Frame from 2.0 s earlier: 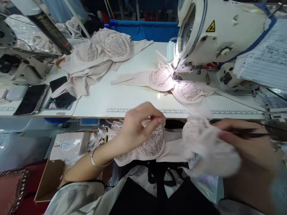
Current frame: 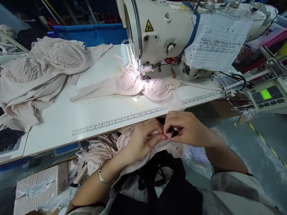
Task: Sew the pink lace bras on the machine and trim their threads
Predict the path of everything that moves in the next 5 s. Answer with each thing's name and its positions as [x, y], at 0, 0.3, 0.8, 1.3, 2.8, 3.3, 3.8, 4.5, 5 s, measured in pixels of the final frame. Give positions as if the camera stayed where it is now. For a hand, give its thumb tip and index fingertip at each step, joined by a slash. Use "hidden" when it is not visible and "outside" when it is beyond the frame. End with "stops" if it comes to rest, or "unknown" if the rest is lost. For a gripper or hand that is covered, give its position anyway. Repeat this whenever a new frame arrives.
pink lace bra: [146, 149] [153, 146] [155, 144] [156, 144] [175, 159] [89, 183] [116, 154] [127, 137] [127, 137]
black thread snips: [174, 131] [184, 124] [190, 121] [199, 109] hidden [177, 124] [159, 128] [156, 85] [153, 88]
left hand: [166, 136]/[164, 136] [163, 127]/[160, 133] [167, 126]/[159, 133] [175, 122]/[172, 127] [158, 159]/[158, 164] unknown
right hand: [164, 132]/[168, 135] [171, 133]/[174, 123] [175, 122]/[182, 123] [187, 108]/[181, 118] unknown

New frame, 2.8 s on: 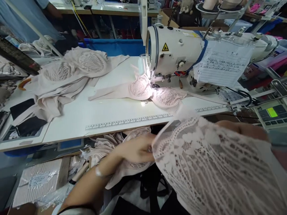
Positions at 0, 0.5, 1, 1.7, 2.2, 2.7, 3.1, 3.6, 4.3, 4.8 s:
pink lace bra: [179, 161] [108, 166] [121, 153] [133, 138] stops
pink lace bra: [152, 93] [152, 93] [152, 93] [152, 95] [151, 94] [149, 93] [149, 91] [149, 93] [147, 94] [146, 92]
black thread snips: hidden [184, 128] [163, 134] [164, 93] [161, 96] [159, 97] [159, 96] [161, 92] [158, 97] [160, 95]

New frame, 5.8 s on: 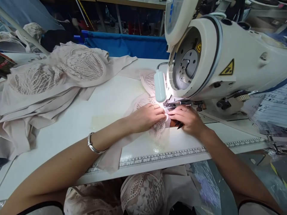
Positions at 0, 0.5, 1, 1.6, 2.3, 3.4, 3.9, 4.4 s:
pink lace bra: [150, 107] [148, 103] [145, 102] [143, 100] [141, 95] [138, 86] [137, 84] [137, 83]
left hand: [159, 117]/[164, 121] [160, 115]/[165, 115] [161, 116]/[163, 116] [165, 123]/[165, 126] [161, 116]/[167, 116] [157, 106]/[162, 107] [157, 105]/[161, 99] [150, 97]/[152, 91]
right hand: [177, 115]/[168, 118] [179, 115]/[166, 115] [176, 116]/[168, 117] [174, 117]/[169, 120] [178, 115]/[169, 118] [180, 110]/[180, 108] unknown

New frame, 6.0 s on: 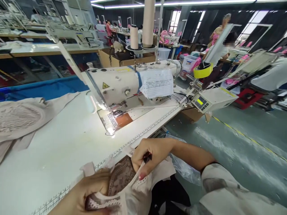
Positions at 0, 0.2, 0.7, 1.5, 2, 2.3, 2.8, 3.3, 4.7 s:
pink lace bra: [126, 191] [116, 206] [123, 200] [125, 199] [136, 190] [127, 186] [130, 190] [131, 183] [131, 179]
black thread snips: [147, 157] [147, 151] [142, 141] [142, 148] [169, 134] [149, 157] [150, 160] [151, 153] [164, 135]
right hand: [145, 192]/[149, 168] [140, 175]/[151, 161] [136, 155]/[147, 150] [136, 164]/[145, 158] [164, 154]/[168, 160] [135, 168]/[142, 170] [140, 160]/[143, 164] [144, 150]/[143, 154] [152, 144]/[156, 146]

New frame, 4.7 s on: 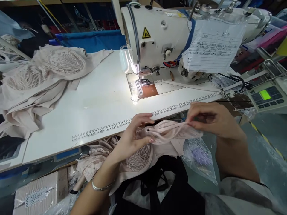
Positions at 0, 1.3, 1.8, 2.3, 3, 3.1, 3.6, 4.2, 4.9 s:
pink lace bra: [152, 143] [156, 143] [158, 142] [158, 143] stops
black thread snips: [204, 118] [189, 126] [194, 120] [193, 118] [202, 117] [198, 119] [199, 115] [194, 116] [189, 121]
left hand: [157, 137]/[156, 126] [165, 121]/[164, 128] [168, 125]/[165, 133] [167, 127]/[168, 133] [173, 122]/[174, 121] [178, 123]/[178, 120] [184, 122]/[179, 126] [181, 122]/[179, 124] [181, 126]/[179, 130]
right hand: [183, 122]/[186, 126] [175, 121]/[173, 124] [178, 117]/[181, 120] [178, 116]/[183, 113] [183, 116]/[183, 119] [181, 117]/[182, 121] [178, 120]/[180, 120] [197, 111]/[185, 118] [177, 123]/[179, 121]

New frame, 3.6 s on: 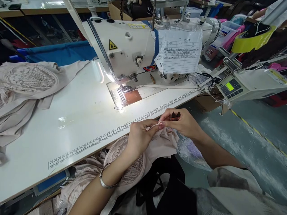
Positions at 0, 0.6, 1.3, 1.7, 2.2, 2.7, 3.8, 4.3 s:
pink lace bra: [144, 152] [145, 150] [145, 150] [145, 151] [145, 151] [145, 152] [142, 150] [155, 148]
black thread snips: [176, 115] [172, 117] [169, 122] [173, 120] [171, 122] [171, 122] [168, 133] [239, 123]
left hand: [164, 124]/[161, 128] [162, 125]/[161, 126] [163, 128]/[161, 132] [160, 125]/[161, 124] [160, 126]/[155, 127] [161, 127]/[155, 128] [153, 117]/[151, 120] [167, 142]/[164, 128]
right hand: [158, 123]/[160, 123] [172, 112]/[166, 119] [158, 126]/[161, 123] [163, 122]/[164, 123] [160, 125]/[160, 126] [159, 128]/[161, 127] [157, 134]/[161, 132] [215, 117]/[204, 125]

